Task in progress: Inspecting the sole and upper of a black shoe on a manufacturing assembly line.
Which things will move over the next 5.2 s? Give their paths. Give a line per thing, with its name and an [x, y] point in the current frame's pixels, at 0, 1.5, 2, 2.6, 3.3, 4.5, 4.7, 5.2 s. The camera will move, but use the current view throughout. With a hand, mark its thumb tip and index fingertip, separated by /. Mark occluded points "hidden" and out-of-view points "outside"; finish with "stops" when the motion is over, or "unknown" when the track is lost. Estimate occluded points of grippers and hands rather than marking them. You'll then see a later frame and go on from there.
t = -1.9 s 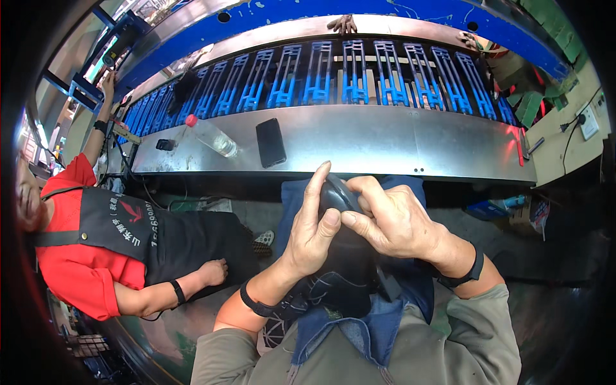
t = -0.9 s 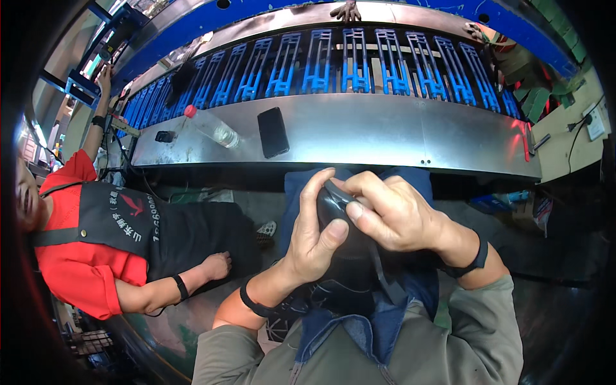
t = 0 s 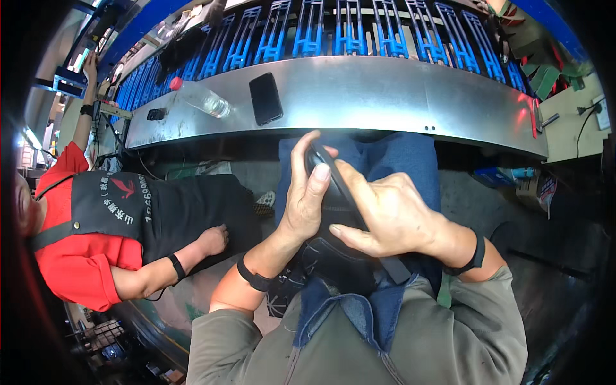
black leather shoe with sole: [339, 217] [376, 172] [377, 161] [381, 213] [387, 212] [371, 188] [370, 191] [340, 181]
left hand: [322, 165]/[315, 132] [380, 192]/[372, 159] [381, 161]/[372, 139] [381, 243]/[386, 172] [383, 241]/[372, 174] [369, 159]/[360, 132] [368, 158]/[358, 134] [326, 164]/[337, 160]
right hand: [343, 227]/[345, 167] [393, 161]/[395, 138] [386, 161]/[394, 137] [392, 232]/[372, 206] [425, 205]/[400, 176] [375, 155]/[372, 129] [371, 153]/[373, 130] [381, 213]/[386, 176]

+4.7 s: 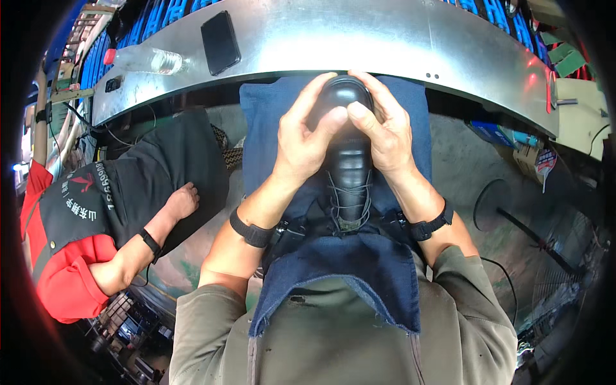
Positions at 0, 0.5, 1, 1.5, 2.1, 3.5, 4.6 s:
black leather shoe with sole: [347, 154] [307, 127] [363, 149] [349, 186] outside outside outside
black lace-up shoe upper: hidden hidden hidden hidden outside [489, 18] [357, 183]
left hand: [344, 112]/[331, 78] [285, 123]/[304, 113] [359, 184]/[356, 136] [386, 165]/[396, 118] outside unknown
right hand: [347, 107]/[352, 73] [359, 189]/[369, 136] [465, 139]/[445, 130] [459, 135]/[434, 131] [502, 14]/[501, 18] [477, 63]/[498, 56] [396, 156]/[367, 143]

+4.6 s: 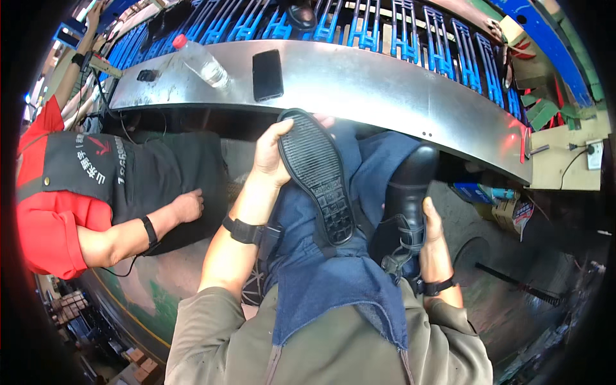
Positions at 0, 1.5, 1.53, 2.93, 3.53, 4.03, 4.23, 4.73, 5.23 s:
black lace-up shoe upper: [406, 207] [406, 233] [407, 232] [452, 209] [451, 211] [411, 176] [388, 193] [430, 211] [446, 213]
black rubber sole: [317, 176] [374, 184] [375, 183] [418, 176] [426, 176] [425, 158] [410, 174] [435, 208] [446, 218]
left hand: [286, 115]/[316, 113] [352, 177]/[398, 167] [353, 177]/[398, 166] [440, 223]/[428, 150] [438, 225]/[442, 147] [405, 164]/[379, 120] [355, 148]/[367, 136] [404, 184]/[384, 125] [419, 174]/[392, 114]
right hand: [428, 192]/[401, 185] [406, 219]/[374, 205] [406, 219]/[374, 205] [441, 191]/[405, 190] [425, 203]/[400, 204] [410, 201]/[397, 181] [393, 220]/[404, 211] [413, 185]/[425, 134] [443, 175]/[427, 139]

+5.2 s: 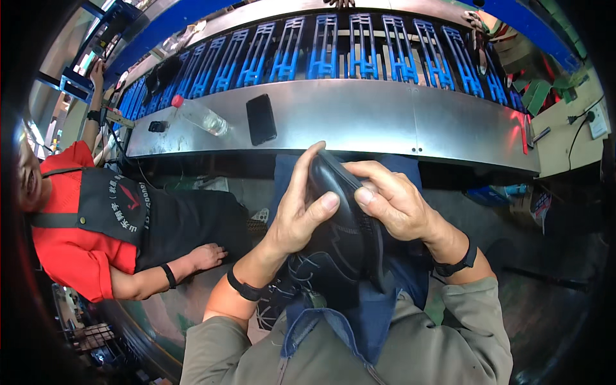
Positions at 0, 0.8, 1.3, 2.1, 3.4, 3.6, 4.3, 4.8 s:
black lace-up shoe upper: [337, 234] [344, 225] [357, 179] [366, 162] [382, 219] [399, 233] [365, 209] [352, 205]
black rubber sole: [375, 236] [376, 227] [351, 220] [369, 183] [381, 251] [398, 300] hidden hidden
left hand: [335, 198]/[319, 145] [330, 172]/[352, 176] [323, 205]/[328, 179] [370, 186]/[359, 166] [372, 270]/[366, 200] [366, 245]/[369, 183] [370, 199]/[357, 157] [354, 209]/[339, 182]
right hand: [356, 196]/[339, 164] [374, 267]/[378, 228] [343, 199]/[347, 142] [376, 185]/[379, 162] [437, 215]/[382, 196] [443, 170]/[419, 147] [373, 192]/[375, 152] [361, 203]/[371, 182]

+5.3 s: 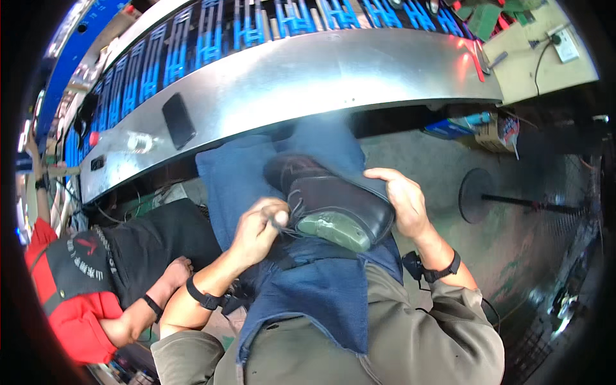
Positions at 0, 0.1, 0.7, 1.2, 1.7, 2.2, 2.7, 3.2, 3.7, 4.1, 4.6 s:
black lace-up shoe upper: [329, 202] [325, 207] [335, 200] [212, 45] [170, 50] stops
black rubber sole: [356, 181] [341, 181] [361, 175] hidden hidden hidden hidden hidden hidden hidden hidden
black lace-up shoe upper: outside outside outside outside outside [337, 68] [342, 65] [331, 226] [319, 204] [245, 279] [246, 278]
black rubber sole: hidden hidden hidden hidden hidden hidden [195, 146] [248, 201] [203, 234] [202, 227] [208, 232]
left hand: [285, 212]/[288, 184] [297, 232]/[303, 186] [312, 218]/[347, 174] [211, 29]/[213, 34] [221, 61]/[217, 35] unknown
right hand: [380, 186]/[362, 175] [375, 184]/[358, 178] [383, 159]/[365, 165] [389, 16]/[393, 16] [395, 1]/[401, 4] [366, 106]/[382, 88] [377, 73]/[381, 45] [337, 173]/[324, 165] [350, 179]/[317, 194] [299, 255]/[272, 241] [302, 251]/[274, 239]

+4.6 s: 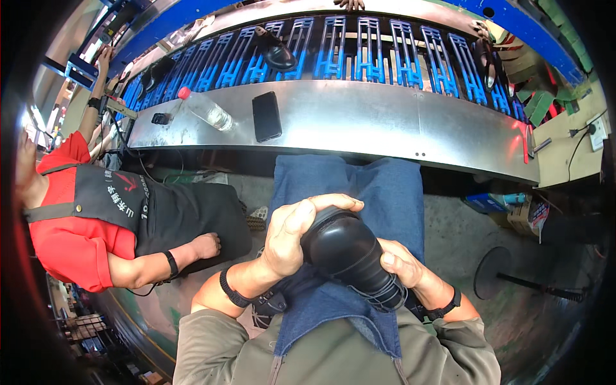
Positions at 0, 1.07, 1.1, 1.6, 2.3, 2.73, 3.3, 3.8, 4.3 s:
black lace-up shoe upper: [352, 258] [358, 255] [358, 255] [356, 242] [309, 229] [317, 236] [320, 243] [315, 234] [319, 240]
black rubber sole: [323, 214] [334, 223] [333, 221] [323, 200] [348, 212] [361, 232] [363, 237] [354, 232] [339, 225]
left hand: [303, 206]/[349, 204] [324, 226]/[350, 203] [330, 233]/[345, 199] [350, 244]/[329, 183] [289, 206]/[327, 167] [343, 230]/[313, 142] [346, 225]/[325, 146] [332, 207]/[314, 149] [317, 190]/[313, 159]
right hand: [383, 256]/[349, 245] [381, 256]/[359, 258] [381, 255]/[358, 257] [378, 242]/[355, 238] [334, 212]/[354, 183] [329, 195]/[339, 166] [344, 188]/[341, 179] [338, 228]/[330, 178] [328, 240]/[335, 186]

